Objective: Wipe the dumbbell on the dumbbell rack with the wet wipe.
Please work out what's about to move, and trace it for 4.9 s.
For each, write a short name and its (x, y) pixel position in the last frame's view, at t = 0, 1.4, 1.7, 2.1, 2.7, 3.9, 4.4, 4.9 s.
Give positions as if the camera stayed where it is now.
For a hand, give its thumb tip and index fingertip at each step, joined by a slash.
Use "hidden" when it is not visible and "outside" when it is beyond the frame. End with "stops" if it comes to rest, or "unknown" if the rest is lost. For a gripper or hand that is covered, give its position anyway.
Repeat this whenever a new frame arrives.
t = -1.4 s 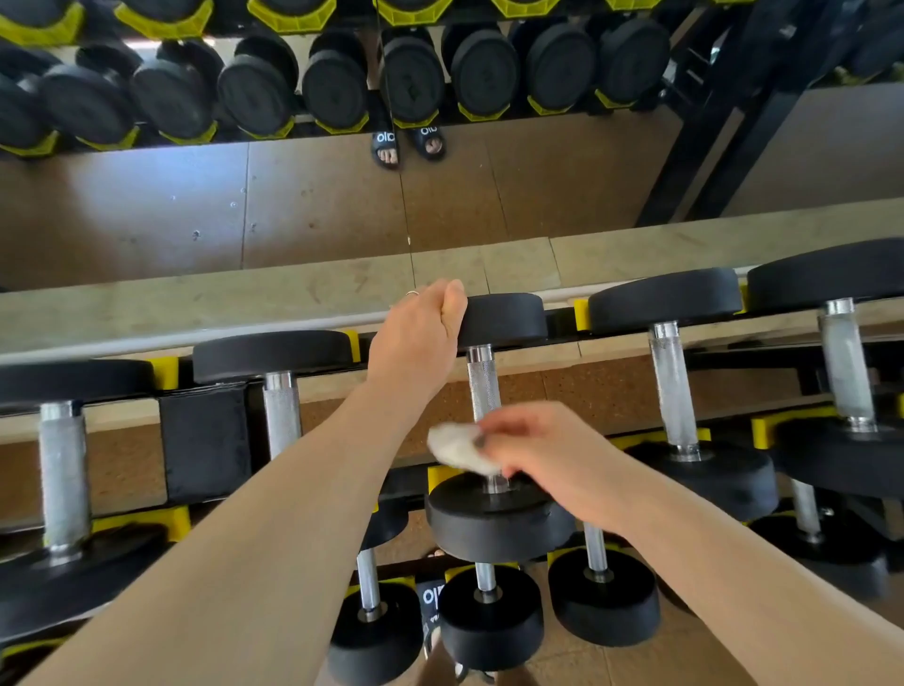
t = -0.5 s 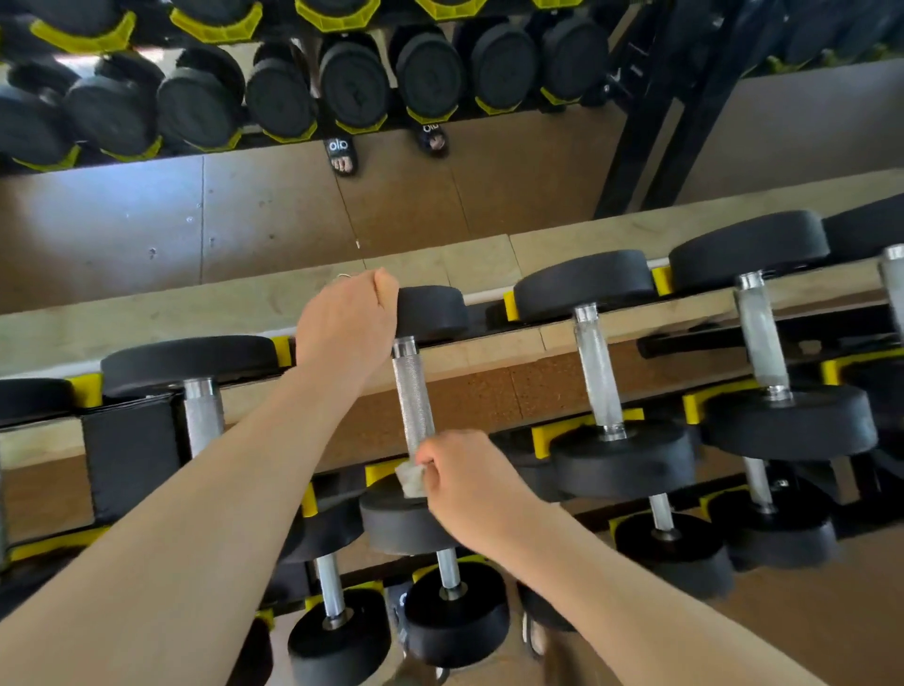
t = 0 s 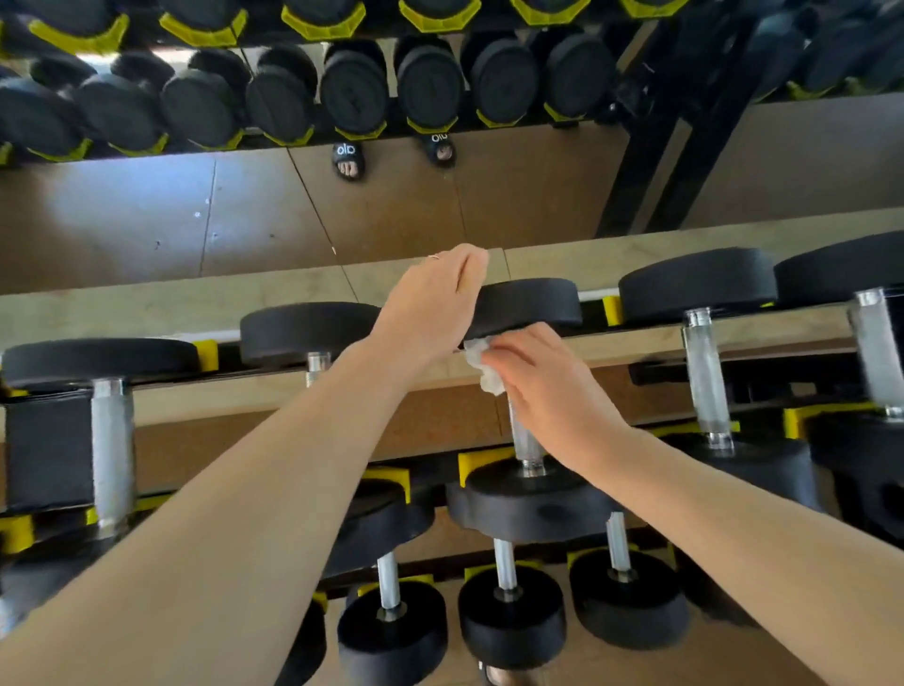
white wet wipe: (484, 365) (541, 380) (548, 447) (519, 479) (556, 454) (557, 440) (517, 475) (545, 443)
left hand: (471, 260)/(480, 253) (494, 263)/(500, 306) stops
right hand: (507, 388)/(488, 357) (550, 386)/(540, 360) (549, 432)/(546, 447) (533, 465)/(527, 474) (560, 450)/(555, 463) (569, 435)/(555, 449) (534, 468)/(506, 469) (539, 453)/(547, 451)

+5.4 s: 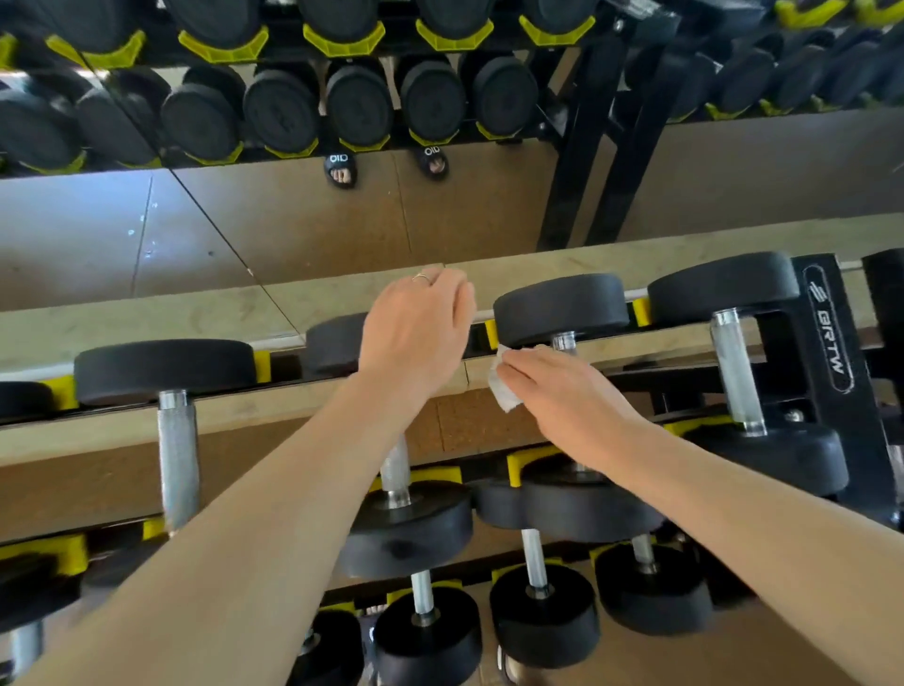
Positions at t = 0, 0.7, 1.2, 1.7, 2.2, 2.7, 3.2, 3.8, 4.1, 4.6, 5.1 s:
white wet wipe: (503, 383) (601, 352) (556, 375) (576, 347) (576, 457) (602, 448) (571, 474) (601, 454) (575, 463) (585, 365) (581, 354)
left hand: (460, 279)/(463, 286) (559, 269)/(554, 300) (565, 275)/(560, 295) (558, 272)/(554, 298) (557, 270)/(552, 300) (559, 268)/(554, 298) (554, 266)/(549, 298) (555, 269)/(551, 301) (552, 267)/(548, 301) (554, 266)/(549, 297) (554, 277)/(550, 295)
right hand: (536, 404)/(499, 364) (601, 369)/(593, 355) (579, 418)/(556, 365) (580, 358)/(576, 359) (601, 441)/(565, 452) (614, 449)/(626, 468) (598, 454)/(567, 460) (602, 449)/(629, 468) (577, 449)/(602, 475) (573, 359)/(574, 356) (581, 345)/(574, 347)

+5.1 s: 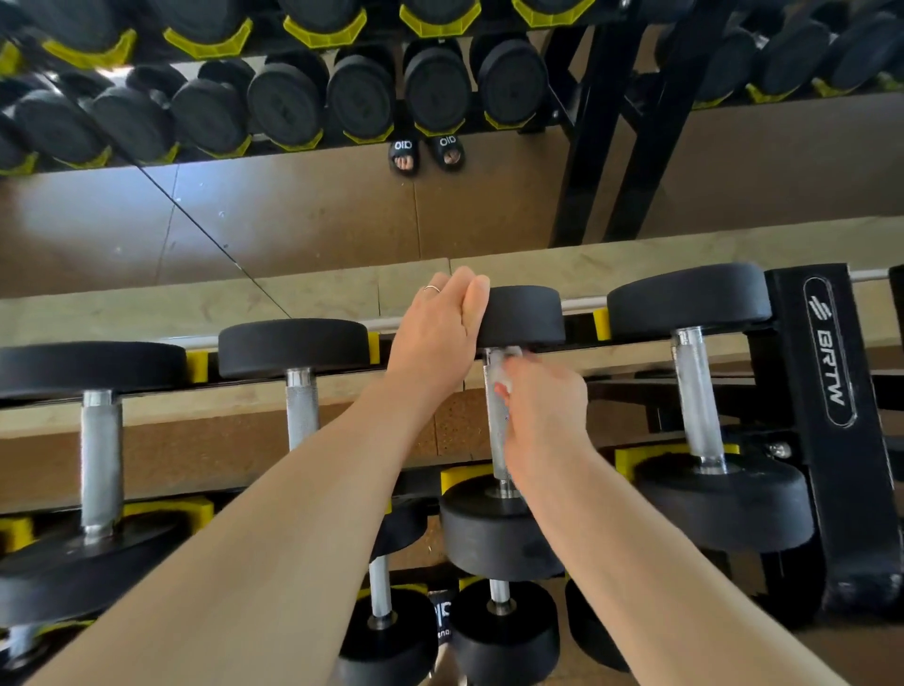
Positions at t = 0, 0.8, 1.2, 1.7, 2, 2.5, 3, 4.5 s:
white wet wipe: (500, 373) (511, 455) (508, 491) (469, 514) (596, 450) (671, 359) (714, 359) (689, 401)
left hand: (476, 289)/(476, 307) (476, 278)/(476, 308) (479, 278)/(476, 310) (480, 274)/(481, 311) (537, 265)/(526, 283) (693, 269)/(685, 286) stops
right hand: (503, 363)/(491, 365) (515, 438)/(496, 438) (517, 474)/(515, 479) (483, 501)/(473, 497) (610, 470)/(586, 461) (710, 394)/(679, 348) (703, 353)/(704, 341) (719, 423)/(681, 413)

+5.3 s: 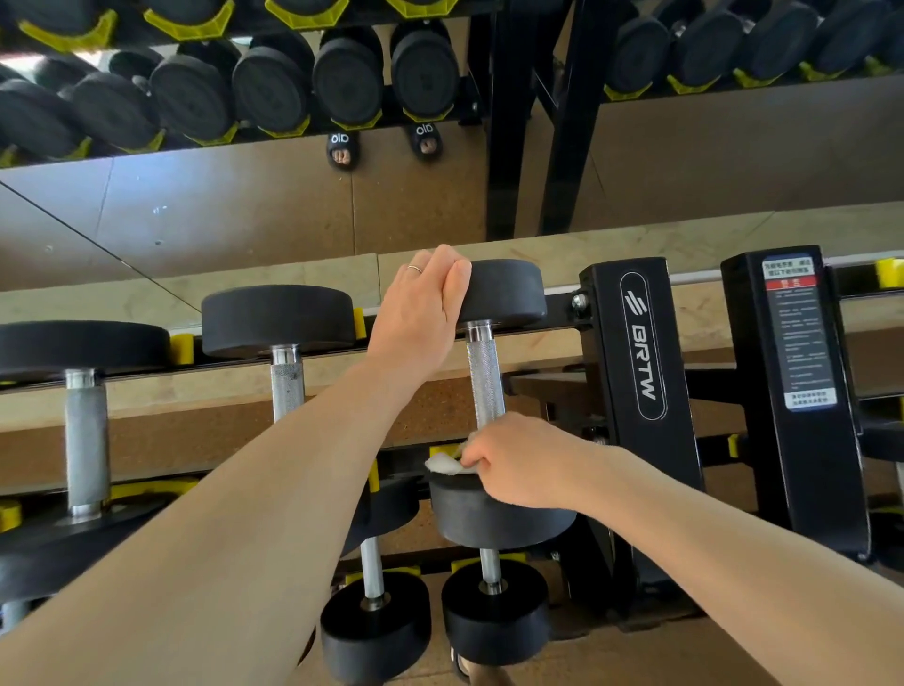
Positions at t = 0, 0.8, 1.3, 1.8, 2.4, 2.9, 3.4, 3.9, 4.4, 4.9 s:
white wet wipe: (448, 464) (499, 453) (482, 460) (495, 467) (543, 438) (448, 479) (463, 481) (477, 483) (542, 447) (450, 462)
right hand: (483, 454)/(459, 467) (528, 453)/(523, 478) (512, 448)/(494, 471) (525, 457)/(489, 471) (573, 419)/(546, 428) (478, 464)/(450, 474) (515, 443)/(519, 457) (465, 477)/(470, 481) (549, 437)/(540, 449) (455, 438)/(439, 437)

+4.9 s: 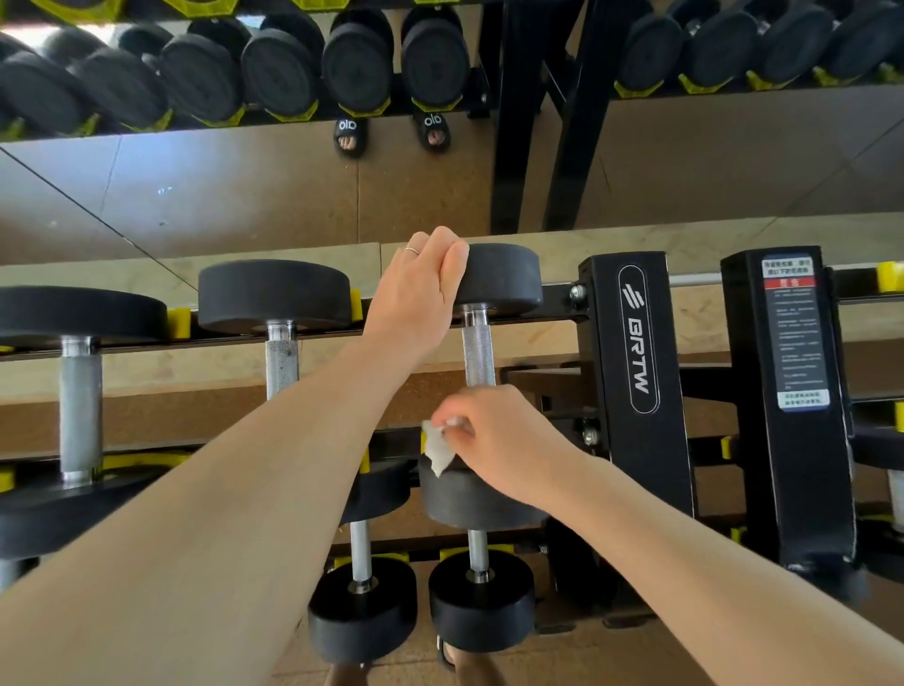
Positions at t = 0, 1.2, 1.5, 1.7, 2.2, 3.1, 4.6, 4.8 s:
white wet wipe: (439, 444) (522, 444) (359, 569) (374, 585) (459, 591) (449, 509) (461, 515) (459, 515)
left hand: (455, 246)/(459, 262) (456, 248)/(458, 258) (452, 259)/(451, 230) (411, 333)/(420, 301) (398, 543)/(420, 527) (457, 481)/(466, 461) (443, 478)/(458, 457) (443, 479)/(458, 458)
right hand: (444, 421)/(429, 419) (548, 434)/(521, 428) (384, 520)/(362, 525) (383, 555)/(377, 550) (491, 592)/(464, 581) (468, 527)/(457, 513) (487, 508)/(466, 505) (482, 506)/(463, 504)

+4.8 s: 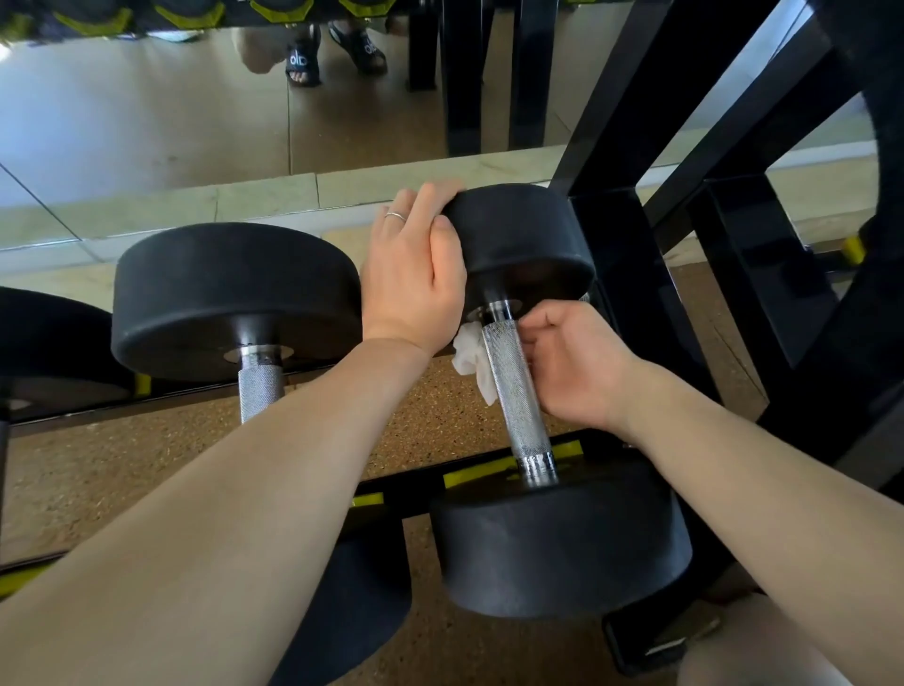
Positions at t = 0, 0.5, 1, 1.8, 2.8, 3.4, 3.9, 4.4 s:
white wet wipe: (473, 358) (516, 319) (532, 322) (497, 315) (510, 463) (571, 457) (485, 387) (563, 410)
right hand: (517, 321)/(478, 337) (512, 333)/(493, 312) (538, 341)/(518, 334) (537, 367)/(487, 315) (539, 446)/(503, 481) (567, 464)/(571, 481) (512, 401)/(492, 427) (555, 413)/(542, 412)

